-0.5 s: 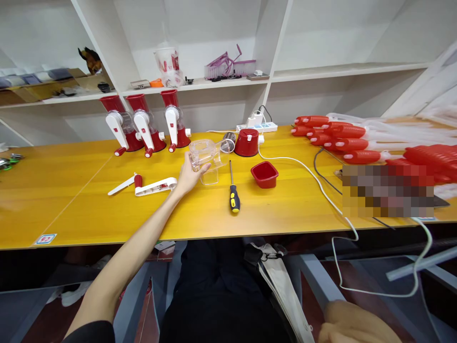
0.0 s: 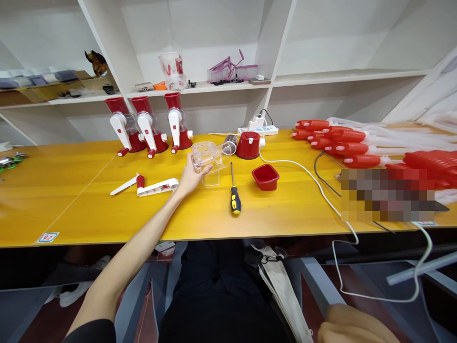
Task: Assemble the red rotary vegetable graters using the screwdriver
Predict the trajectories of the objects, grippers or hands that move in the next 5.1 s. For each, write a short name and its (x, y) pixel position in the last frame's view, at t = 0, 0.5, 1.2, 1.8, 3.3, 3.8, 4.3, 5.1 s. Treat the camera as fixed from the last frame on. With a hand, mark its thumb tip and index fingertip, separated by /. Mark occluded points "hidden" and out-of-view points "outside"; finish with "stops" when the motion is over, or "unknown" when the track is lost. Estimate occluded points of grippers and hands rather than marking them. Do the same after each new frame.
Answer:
clear plastic grater housing: (207, 160) (207, 160) (223, 159) (223, 158) (218, 165) stops
flat white handle cover: (124, 186) (124, 186) (124, 186) (124, 186) (123, 186) (95, 190) (213, 217) (263, 188)
white crank handle with red knob: (157, 188) (157, 188) (157, 188) (157, 188) (157, 188) (157, 188) (160, 186) (214, 164)
left hand: (213, 166)/(200, 156) (213, 166)/(200, 155) (214, 171)/(199, 158) (215, 168)/(200, 161) (118, 190)/(113, 186) (91, 198)/(94, 202) (179, 208)/(181, 188) (203, 172)/(209, 184)

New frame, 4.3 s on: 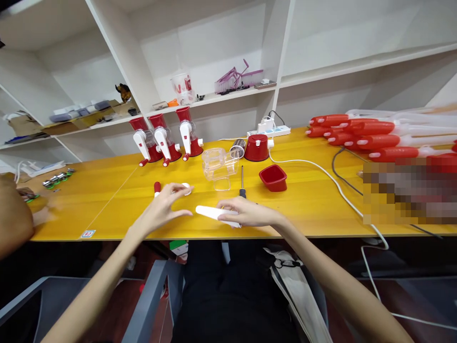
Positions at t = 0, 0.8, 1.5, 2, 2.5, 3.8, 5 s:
flat white handle cover: (216, 214) (252, 185) (233, 201) (229, 205) (239, 199) (243, 198) hidden
white crank handle with red knob: (174, 190) (218, 168) (232, 193) (229, 196) (234, 193) (244, 185) (228, 210)
left hand: (188, 209)/(190, 191) (201, 173)/(210, 185) (203, 195)/(231, 192) (207, 196)/(234, 193) (230, 205)/(239, 193) (217, 196)/(204, 171) (227, 219)/(226, 188)
right hand: (217, 219)/(219, 218) (260, 179)/(258, 176) (244, 196)/(249, 190) (236, 200)/(241, 193) (235, 195)/(240, 184) (236, 183)/(231, 189) (224, 211)/(219, 216)

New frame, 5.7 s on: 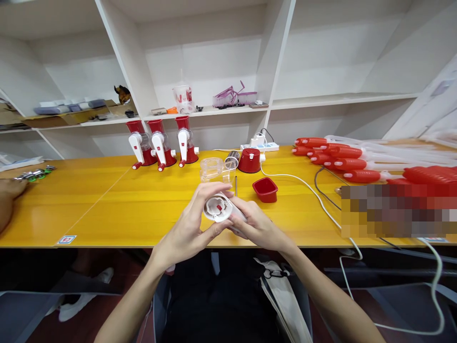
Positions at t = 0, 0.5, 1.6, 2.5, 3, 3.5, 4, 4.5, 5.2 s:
flat white handle cover: hidden hidden hidden hidden (239, 232) (241, 247) (241, 249) stops
white crank handle with red knob: (226, 213) (226, 212) (224, 214) (221, 207) (226, 215) (231, 231) stops
left hand: (231, 224)/(232, 188) (230, 221)/(233, 194) (224, 212)/(223, 181) (228, 208)/(219, 187) (231, 220)/(226, 194) (233, 234)/(228, 206) (234, 235)/(229, 210) stops
right hand: (223, 216)/(221, 217) (222, 216)/(215, 206) (222, 207)/(216, 216) (217, 210)/(213, 207) (224, 210)/(215, 216) (226, 226)/(211, 209) (227, 226)/(214, 216) (228, 226)/(217, 221) (226, 225)/(219, 222)

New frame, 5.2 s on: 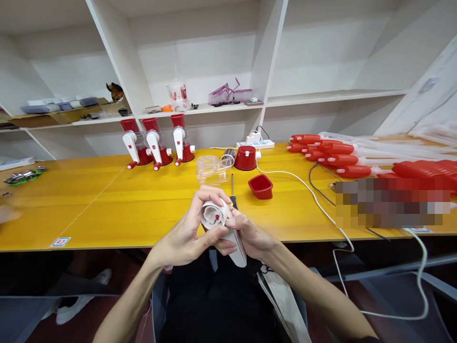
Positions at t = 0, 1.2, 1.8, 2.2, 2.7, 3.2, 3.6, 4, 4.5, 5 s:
flat white handle cover: (237, 249) hidden (212, 205) (210, 209) (211, 202) (209, 209) hidden hidden hidden hidden
white crank handle with red knob: (226, 229) (218, 215) (201, 195) (201, 198) (204, 197) (202, 201) (149, 172) (152, 194) (156, 194) (156, 194)
left hand: (228, 229)/(224, 209) (227, 218)/(222, 190) (206, 185)/(206, 178) (212, 190)/(215, 190) (222, 202)/(220, 190) (216, 201)/(213, 192) (164, 170)/(159, 170) (164, 190)/(161, 190) (194, 188)/(180, 170) (215, 178)/(203, 164)
right hand: (222, 222)/(214, 219) (218, 216)/(213, 220) (216, 208)/(214, 218) (209, 207)/(211, 224) (212, 217)/(213, 223) (204, 226)/(200, 224) (218, 202)/(212, 192) (250, 183)/(255, 167) (249, 189)/(255, 178) (252, 180)/(257, 175)

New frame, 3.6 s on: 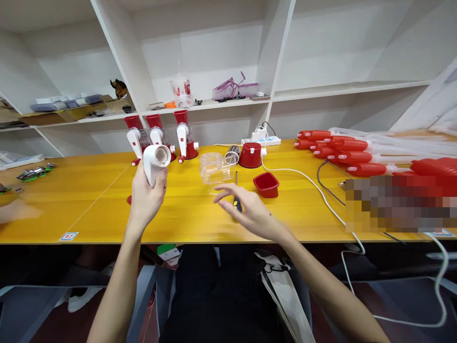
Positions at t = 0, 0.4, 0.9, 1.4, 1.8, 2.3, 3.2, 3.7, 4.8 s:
clear plastic grater housing: (215, 170) (215, 170) (215, 170) (219, 167) (214, 164) (212, 168) (200, 169) stops
white crank handle with red knob: (151, 170) (155, 192) stops
round red grater base: (251, 154) (251, 154) (251, 154) (251, 154) (251, 154) (251, 154) (251, 154) (252, 154) (191, 212)
left hand: (166, 168)/(161, 168) (167, 187)/(164, 187) (197, 185)/(183, 168) (219, 175)/(206, 162) (211, 175)/(205, 148) (200, 177)/(214, 157) (222, 188)/(232, 177) (215, 195)/(220, 191) (196, 206)/(183, 186)
right hand: (221, 200)/(216, 190) (255, 180)/(260, 164) (253, 187)/(260, 175) (257, 178)/(262, 172) (255, 182)/(260, 177) (236, 183)/(237, 166) (248, 158)/(252, 142) (245, 156)/(251, 140) (196, 195)/(185, 177)

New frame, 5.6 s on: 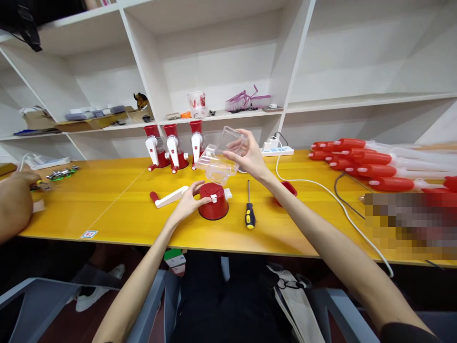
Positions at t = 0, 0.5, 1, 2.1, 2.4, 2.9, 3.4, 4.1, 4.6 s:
clear plastic grater housing: (221, 157) (208, 169) (206, 170) (209, 170) (209, 170) (211, 170) (211, 170) (212, 173) (213, 179)
round red grater base: (213, 201) (213, 202) (213, 203) (215, 203) (214, 203) (214, 203) (214, 204) (213, 210) (213, 215)
red square food pusher: (286, 191) (286, 191) (286, 191) (286, 191) (286, 191) (286, 191) (281, 195) (250, 138) (210, 149)
left hand: (212, 199)/(206, 182) (213, 209)/(213, 184) (219, 201)/(216, 183) (218, 195)/(211, 186) (217, 196)/(211, 188) (219, 201)/(210, 187) (219, 203)/(210, 188) (213, 214)/(212, 191) (211, 219)/(214, 194)
right hand: (221, 154)/(233, 133) (209, 174)/(206, 145) (208, 177)/(202, 147) (198, 168)/(209, 145) (202, 170)/(204, 150) (197, 169)/(208, 151) (269, 193)/(276, 174) (250, 146)/(243, 118) (203, 155)/(196, 140)

